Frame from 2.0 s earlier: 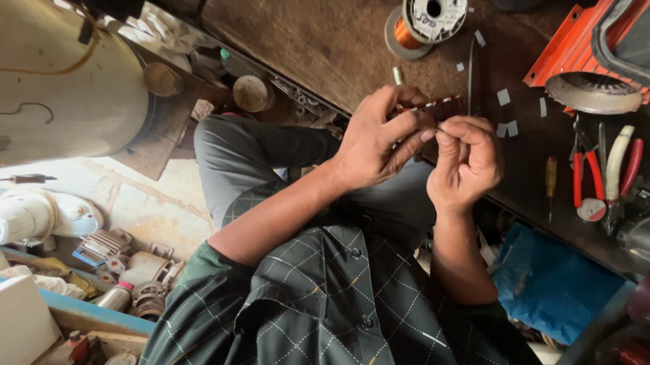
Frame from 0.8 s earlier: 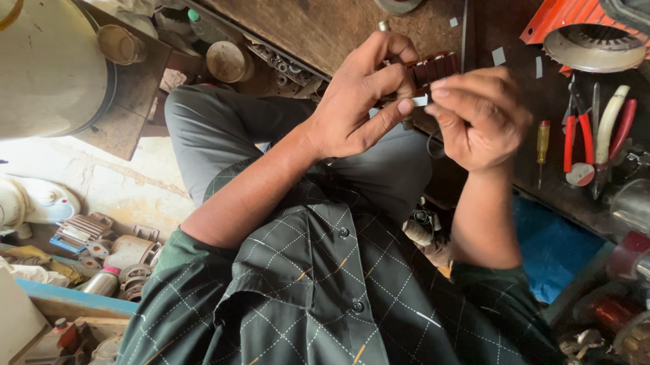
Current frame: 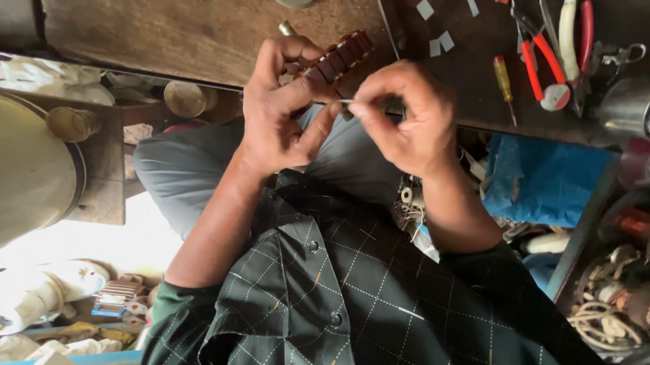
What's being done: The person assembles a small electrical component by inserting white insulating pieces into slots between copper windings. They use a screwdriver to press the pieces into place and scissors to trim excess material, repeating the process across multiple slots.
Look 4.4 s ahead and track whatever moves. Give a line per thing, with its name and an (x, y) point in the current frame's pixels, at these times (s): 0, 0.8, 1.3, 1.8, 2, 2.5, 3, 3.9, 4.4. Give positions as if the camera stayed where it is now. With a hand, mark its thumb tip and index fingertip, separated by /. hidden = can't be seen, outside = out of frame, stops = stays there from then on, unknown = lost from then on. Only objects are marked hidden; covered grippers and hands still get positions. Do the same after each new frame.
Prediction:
copper-wound stator with shaft: (327, 67) (335, 62) (333, 65) (336, 58) (336, 57) (335, 59) (337, 61) (333, 69) (332, 72)
large metal scissors: (400, 53) (435, 85) (376, 124) (385, 121) (384, 121) (384, 122) (414, 103) (359, 22) (359, 22)
white insulating strip: (345, 101) (337, 68) (358, 56) (371, 52) (372, 52) (370, 53) (359, 65) (340, 94) (390, 71)
left hand: (336, 109)/(334, 92) (330, 78)/(314, 87) (350, 62)/(337, 73) (364, 60)/(351, 71) (362, 61)/(349, 72) (363, 60)/(350, 71) (347, 77)/(335, 83) (340, 107)/(327, 106) (349, 102)/(321, 59)
right hand: (365, 103)/(379, 90) (421, 154)/(419, 143) (377, 194)/(369, 173) (372, 181)/(378, 168) (372, 181)/(378, 168) (369, 176)/(379, 166) (386, 156)/(397, 154) (344, 97)/(343, 102) (390, 65)/(396, 65)

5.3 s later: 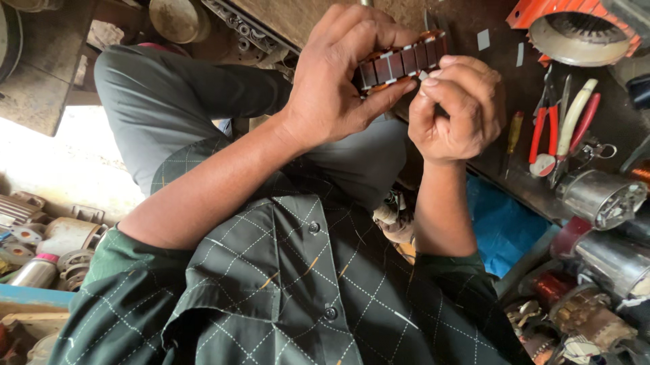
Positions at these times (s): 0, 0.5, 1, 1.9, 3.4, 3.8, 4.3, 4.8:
copper-wound stator with shaft: (398, 64) (398, 68) (404, 69) (411, 69) (391, 67) (383, 73) (380, 76) (374, 84)
white insulating strip: (424, 76) (427, 77) (431, 79) (438, 78) (408, 87) (394, 93) (393, 93) (384, 100)
left hand: (403, 85)/(404, 46) (411, 91)/(414, 39) (416, 93)/(418, 44) (419, 96)/(432, 43) (386, 98)/(400, 45) (381, 109)/(393, 45) (380, 107)/(394, 53) (379, 117)/(389, 62)
right hand: (425, 83)/(431, 79) (431, 79)/(433, 79) (432, 80)/(435, 85) (444, 74)/(442, 83) (422, 97)/(444, 52) (394, 103)/(412, 67) (390, 102)/(409, 73) (387, 104)/(405, 83)

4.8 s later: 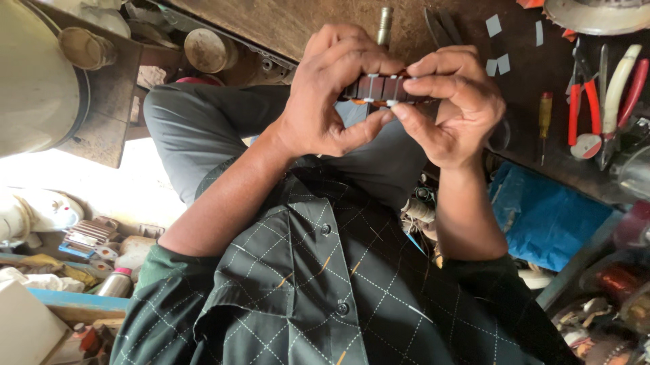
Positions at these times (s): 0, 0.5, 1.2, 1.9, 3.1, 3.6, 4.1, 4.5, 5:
copper-wound stator with shaft: (380, 88) (386, 107) (383, 106) (383, 102) (381, 97) (377, 98) (383, 89) stops
yellow-handled screwdriver: hidden (543, 123) (481, 99) (480, 95) (478, 85) (469, 90) stops
white insulating strip: (392, 102) (388, 135) (381, 129) (385, 121) (378, 115) (380, 116) (384, 104) stops
left hand: (388, 119)/(391, 66) (396, 147)/(392, 98) (390, 145)/(383, 94) (396, 136)/(387, 86) (392, 132)/(384, 77) (391, 133)/(384, 84) (397, 125)/(390, 73) stops
right hand: (396, 105)/(412, 82) (531, 132)/(554, 118) (460, 102)/(496, 77) (458, 93)/(490, 71) (457, 84)/(483, 63) (462, 88)/(478, 64) (471, 85)/(482, 61) stops

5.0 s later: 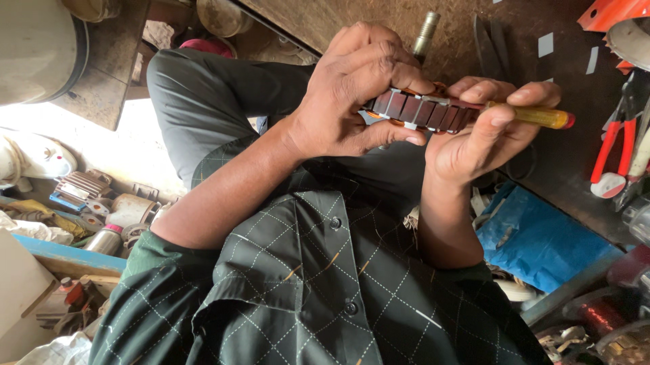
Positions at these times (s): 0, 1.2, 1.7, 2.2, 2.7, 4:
right hand: (503, 115)/(521, 88) (500, 115)/(514, 90) (497, 117)/(507, 92) (499, 116)/(511, 94) (498, 111)/(508, 89) (513, 112)/(522, 88)

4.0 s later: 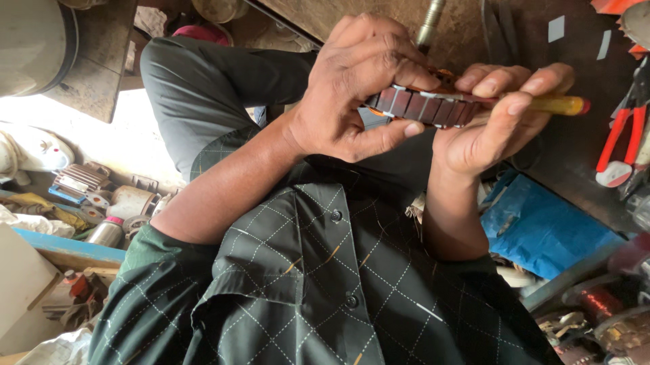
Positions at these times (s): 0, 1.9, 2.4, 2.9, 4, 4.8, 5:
copper-wound stator with shaft: (418, 102) (397, 59) (393, 59) (395, 56) (434, 64) (442, 64) (442, 62)
large metal scissors: (502, 57) (534, 97) (534, 123) (538, 133) stops
yellow-handled screwdriver: (513, 102) (561, 129) stops
white insulating strip: hidden outside outside outside (466, 112) (471, 80) (472, 81)
left hand: (415, 130)/(427, 85) (387, 86)/(386, 38) (387, 84)/(385, 39) (391, 80)/(389, 32) (434, 86)/(443, 36) (454, 88)/(464, 36) (455, 88)/(466, 35)
right hand: (520, 100)/(530, 75) (480, 15)/outside (485, 76)/(494, 59) outside (473, 108)/(479, 109) (479, 87)/(482, 79) (479, 88)/(482, 78)

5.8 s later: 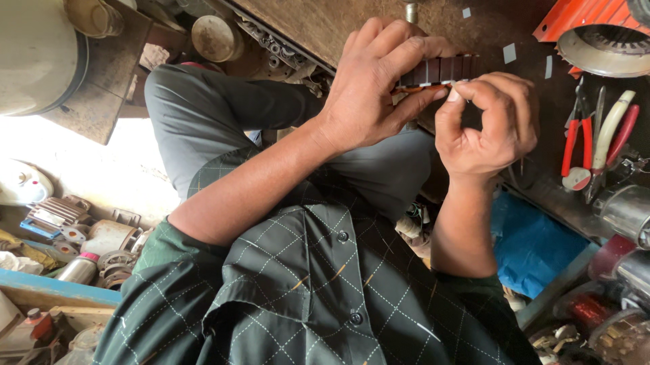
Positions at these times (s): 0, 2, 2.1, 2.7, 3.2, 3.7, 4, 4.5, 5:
copper-wound stator with shaft: (427, 72) (435, 58) (436, 59) (429, 72) (427, 71) (427, 72) (428, 74) (435, 71) (435, 72)
left hand: (442, 93)/(451, 44) (460, 80)/(467, 21) (455, 80)/(466, 26) (441, 92)/(452, 45) (434, 106)/(446, 47) (437, 102)/(448, 44) (437, 106)/(449, 46) (436, 96)/(454, 48) (435, 95)/(454, 45)
right hand: (460, 83)/(465, 82) (460, 72)/(457, 59) (461, 78)/(457, 68) (460, 83)/(454, 87) (458, 95)/(465, 82) (456, 94)/(465, 83) (453, 95)/(463, 86) (467, 87)/(462, 94) (466, 82)/(460, 86)

